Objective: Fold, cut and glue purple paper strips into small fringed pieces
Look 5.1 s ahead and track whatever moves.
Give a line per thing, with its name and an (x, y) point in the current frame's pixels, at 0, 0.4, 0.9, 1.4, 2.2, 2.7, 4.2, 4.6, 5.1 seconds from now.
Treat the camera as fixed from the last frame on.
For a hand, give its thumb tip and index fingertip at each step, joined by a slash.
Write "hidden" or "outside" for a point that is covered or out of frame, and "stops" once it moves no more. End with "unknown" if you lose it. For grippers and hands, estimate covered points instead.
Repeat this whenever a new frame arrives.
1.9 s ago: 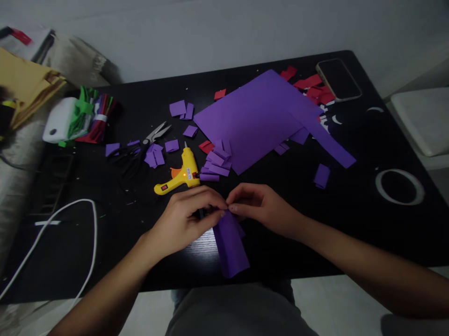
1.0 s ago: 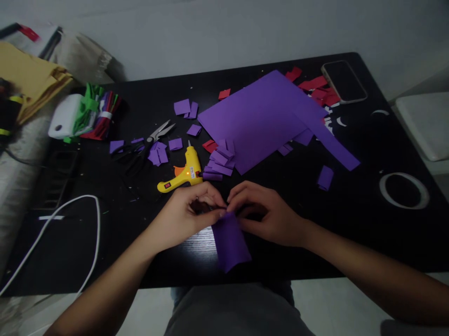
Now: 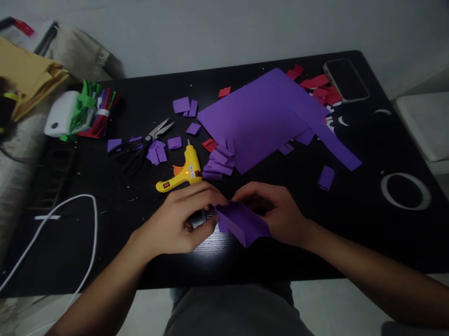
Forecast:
folded purple paper strip: (240, 222) (245, 234) (240, 245) (238, 247) (234, 254) (239, 224) (228, 198) stops
left hand: (212, 216)/(228, 208) (218, 220)/(233, 212) (225, 216)/(224, 217) (224, 219)/(226, 221) (225, 224)/(228, 226) (219, 219)/(227, 213) (228, 205)/(219, 201) (228, 200)/(218, 196) (223, 192)/(219, 184)
right hand: (235, 214)/(233, 205) (240, 213)/(239, 211) (237, 217)/(231, 221) (235, 221)/(230, 220) (232, 226)/(227, 225) (234, 217)/(235, 209) (231, 212)/(233, 200) (231, 211)/(237, 195) (231, 210)/(234, 192)

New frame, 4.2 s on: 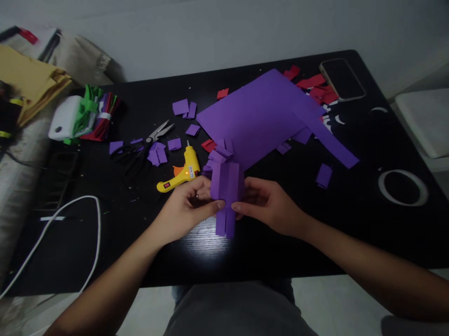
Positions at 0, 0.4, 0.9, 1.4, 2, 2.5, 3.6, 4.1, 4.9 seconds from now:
folded purple paper strip: (227, 197) (227, 194) (228, 194) (227, 193) (227, 193) (228, 191) (229, 204) stops
left hand: (226, 204)/(218, 200) (226, 199)/(217, 195) (221, 191)/(218, 184) (231, 204)/(223, 192) (228, 202)/(222, 186) (223, 200)/(220, 186) (224, 203)/(228, 200) (227, 198)/(215, 182) (233, 198)/(213, 212)
right hand: (230, 210)/(232, 199) (229, 210)/(236, 194) (230, 208)/(233, 192) (230, 209)/(235, 191) (231, 211)/(235, 189) (231, 206)/(235, 186) (231, 200)/(231, 201) (229, 202)/(233, 201) (227, 205)/(230, 204)

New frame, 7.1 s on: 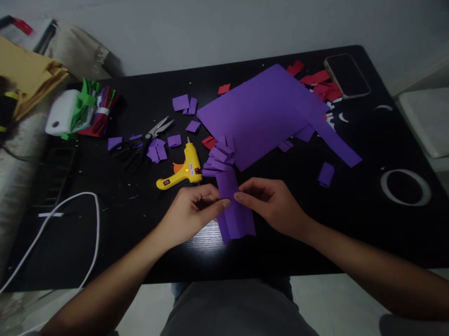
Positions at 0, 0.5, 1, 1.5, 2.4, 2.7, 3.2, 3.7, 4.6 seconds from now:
folded purple paper strip: (232, 205) (231, 203) (232, 191) (232, 188) (225, 186) (229, 181) (224, 197) (228, 212) (226, 199)
left hand: (230, 201)/(219, 212) (219, 207)/(231, 205) (217, 204)/(232, 201) (231, 201)/(225, 207) (230, 202)/(224, 206) (223, 196)/(218, 202) (212, 186)/(207, 165) (226, 202)/(226, 203) (223, 196)/(218, 189)
right hand: (229, 199)/(234, 200) (242, 200)/(237, 192) (234, 203)/(233, 198) (229, 207)/(228, 199) (231, 199)/(233, 197) (234, 191)/(239, 191) (233, 201)/(237, 193) (232, 207)/(231, 202) (234, 198)/(236, 189)

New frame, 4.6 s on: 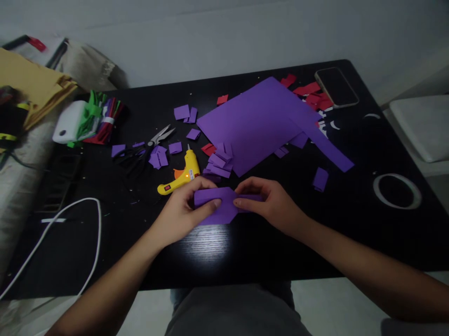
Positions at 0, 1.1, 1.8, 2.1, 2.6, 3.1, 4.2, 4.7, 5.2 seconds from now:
folded purple paper strip: (224, 203) (227, 204) (226, 208) (225, 210) (222, 208) (219, 206) (237, 195) (228, 200) (223, 203)
left hand: (221, 200)/(217, 193) (212, 194)/(219, 197) (223, 200)/(223, 198) (223, 201)/(223, 202) (214, 194)/(211, 199) (204, 189)/(212, 184) (226, 201)/(226, 198) (225, 199)/(224, 195) (218, 199)/(225, 199)
right hand: (232, 203)/(234, 194) (239, 194)/(235, 193) (229, 205)/(229, 196) (228, 206)/(228, 202) (228, 207)/(231, 201) (231, 205)/(235, 199) (232, 204)/(235, 189) (232, 198)/(232, 191) (237, 198)/(232, 195)

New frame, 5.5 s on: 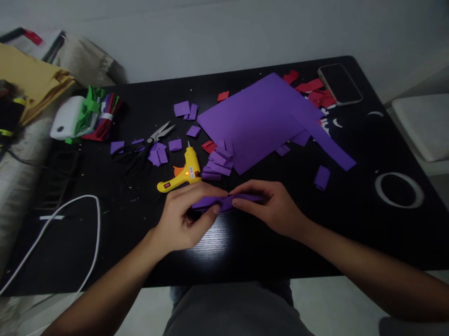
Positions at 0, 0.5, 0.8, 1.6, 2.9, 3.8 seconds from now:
folded purple paper strip: (225, 203) (229, 203) (226, 199) (231, 192) (234, 213) (232, 209)
left hand: (220, 204)/(228, 196) (225, 201)/(225, 199) (219, 194)/(218, 197) (227, 197)/(222, 198) (226, 200)/(228, 200) (230, 201)/(228, 196)
right hand: (230, 202)/(228, 196) (233, 196)/(233, 197) (236, 188)/(239, 189) (232, 201)/(235, 189) (231, 201)/(234, 198) (231, 204)/(235, 192)

